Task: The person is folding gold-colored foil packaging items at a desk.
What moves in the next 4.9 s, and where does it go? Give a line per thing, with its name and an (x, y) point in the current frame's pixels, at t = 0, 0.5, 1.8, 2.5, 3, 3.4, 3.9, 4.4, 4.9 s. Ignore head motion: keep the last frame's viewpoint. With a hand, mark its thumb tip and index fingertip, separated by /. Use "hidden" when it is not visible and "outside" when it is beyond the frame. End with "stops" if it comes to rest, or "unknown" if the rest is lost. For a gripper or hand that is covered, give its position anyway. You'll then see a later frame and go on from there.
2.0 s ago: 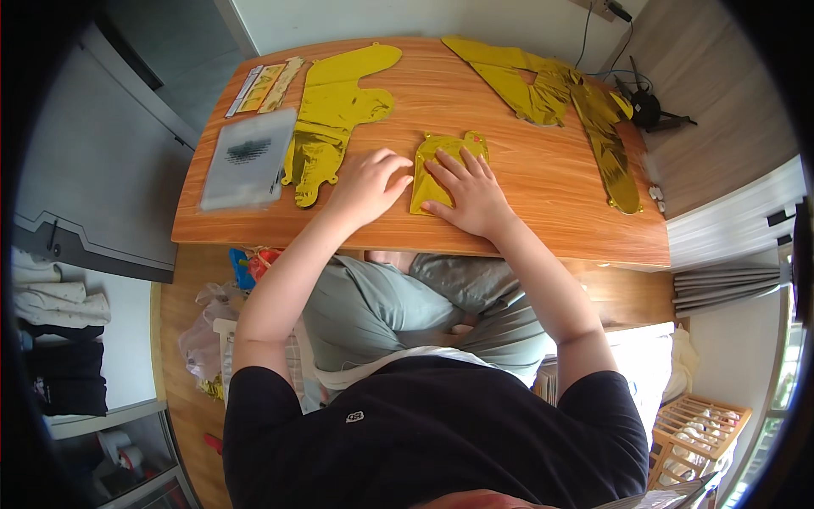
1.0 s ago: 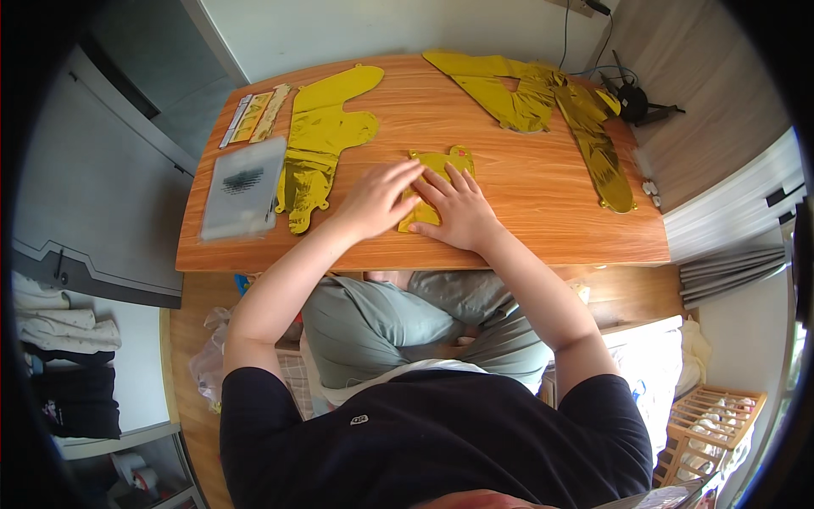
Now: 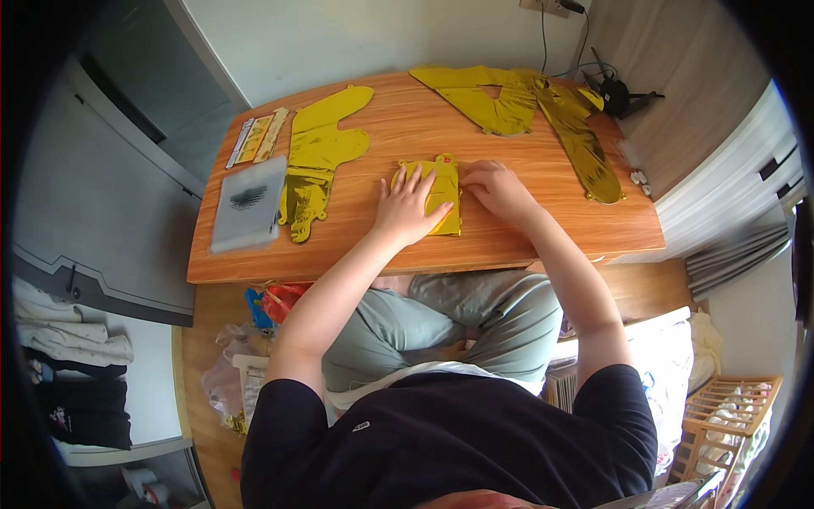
folded gold foil balloon: (427, 197) (425, 200) (426, 197) (422, 208) (422, 208) (422, 208) (429, 212) (429, 213) (429, 219)
left hand: (448, 205)/(430, 169) (451, 215)/(430, 173) (452, 215)/(422, 162) (379, 250)/(381, 225) (384, 262)/(378, 233) (389, 269)/(385, 236) (396, 279)/(395, 245) (385, 280)/(393, 251) (379, 287)/(398, 261)
right hand: (473, 185)/(465, 179) (473, 189)/(461, 183) (462, 236)/(456, 178) (459, 211)/(467, 157) (460, 188)/(467, 173) (464, 188)/(469, 174) (411, 208)/(410, 182) (393, 225)/(394, 195) (393, 232)/(395, 200)

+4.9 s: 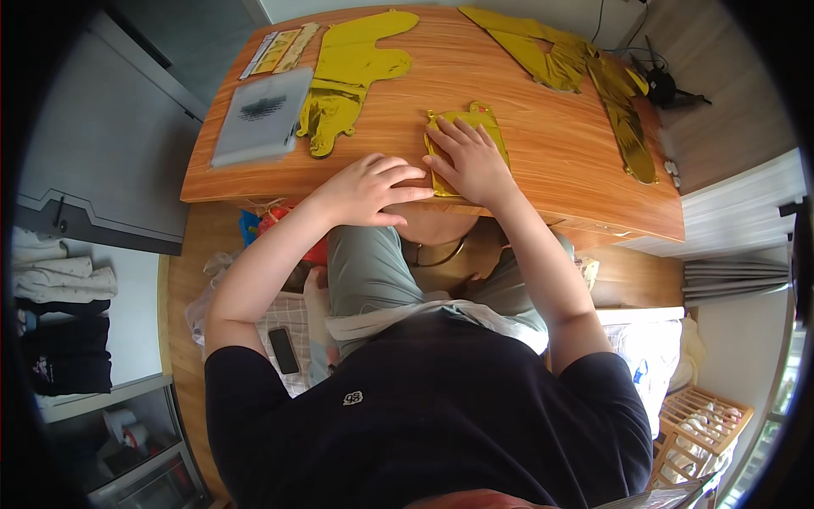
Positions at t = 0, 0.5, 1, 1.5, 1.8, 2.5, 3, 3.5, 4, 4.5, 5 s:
folded gold foil balloon: (468, 154) (466, 155) (465, 153) (465, 153) (468, 166) (474, 183) (470, 149) (480, 158) (479, 165) stops
left hand: (402, 218)/(429, 191) (398, 224)/(433, 192) (409, 230)/(435, 197) (443, 210)/(453, 165) (440, 217)/(461, 168) (439, 197)/(452, 181) (467, 125)/(472, 98) (475, 133)/(490, 113) (478, 147)/(491, 115) stops
right hand: (427, 159)/(433, 127) (426, 160)/(433, 127) (427, 159)/(432, 127) (518, 152)/(510, 136) (507, 227)/(506, 204) (512, 198)/(515, 177) (499, 145)/(514, 107) (506, 148)/(517, 114) (499, 125)/(509, 99) (500, 124)/(498, 97) (508, 141)/(501, 133)

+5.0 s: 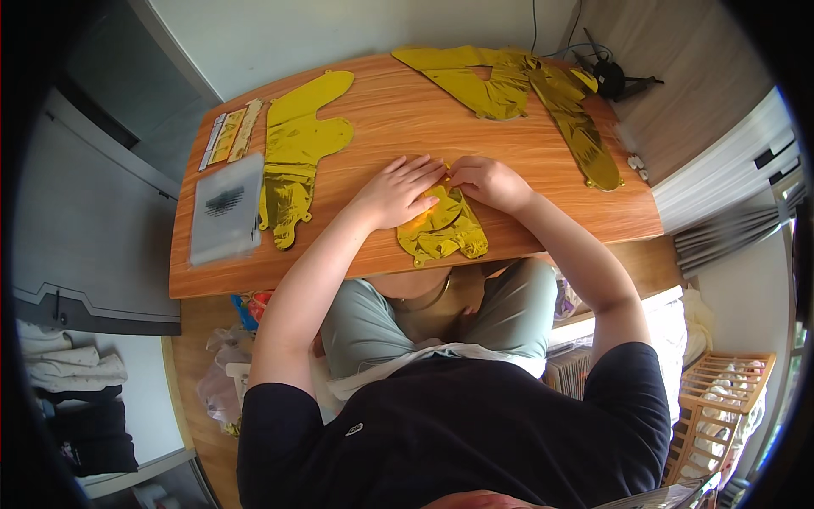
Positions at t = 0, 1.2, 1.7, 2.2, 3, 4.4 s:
left hand: (433, 200)/(441, 167) (428, 224)/(437, 183) (435, 217)/(443, 178) (441, 211)/(445, 171) (442, 212)/(438, 179) (431, 194)/(438, 164)
right hand: (462, 188)/(453, 183) (466, 215)/(450, 198) (464, 202)/(451, 191) (468, 177)/(453, 166) (473, 185)/(455, 174) (463, 201)/(454, 193)

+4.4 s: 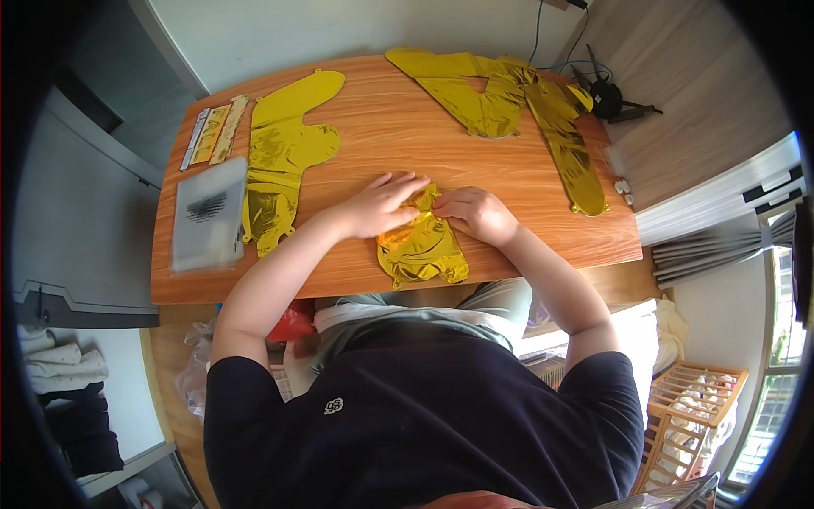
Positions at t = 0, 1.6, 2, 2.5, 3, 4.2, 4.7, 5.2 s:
left hand: (417, 213)/(426, 180) (434, 243)/(445, 188) (429, 254)/(444, 189) (431, 233)/(446, 188) (417, 217)/(433, 190) (405, 283)/(425, 222) (409, 268)/(430, 235) (406, 264)/(428, 217)
right hand: (448, 221)/(440, 213) (466, 242)/(452, 232) (461, 242)/(452, 233) (465, 248)/(447, 237) (466, 249)/(445, 239) (435, 228)/(436, 211) (457, 241)/(448, 233) (453, 239)/(446, 232)

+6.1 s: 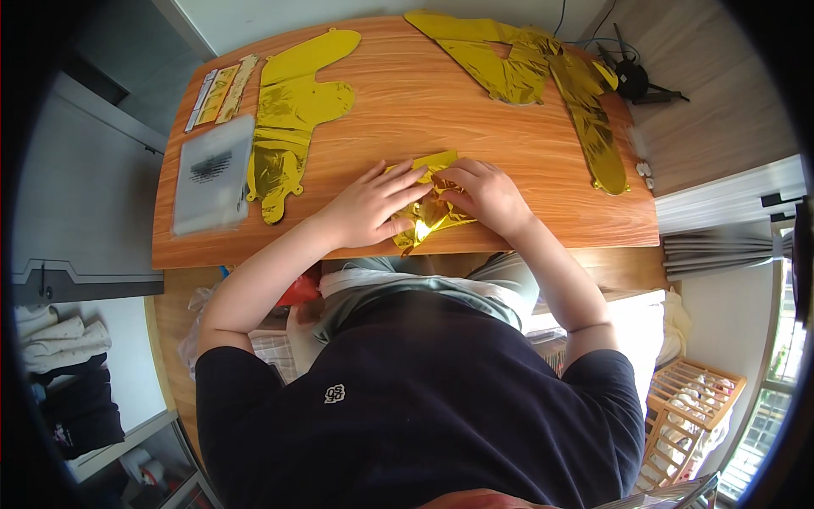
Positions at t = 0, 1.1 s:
folded gold foil balloon: (430, 201) (430, 221)
left hand: (412, 224)/(427, 181) (427, 206)/(453, 175)
right hand: (447, 196)/(443, 178) (453, 224)/(449, 200)

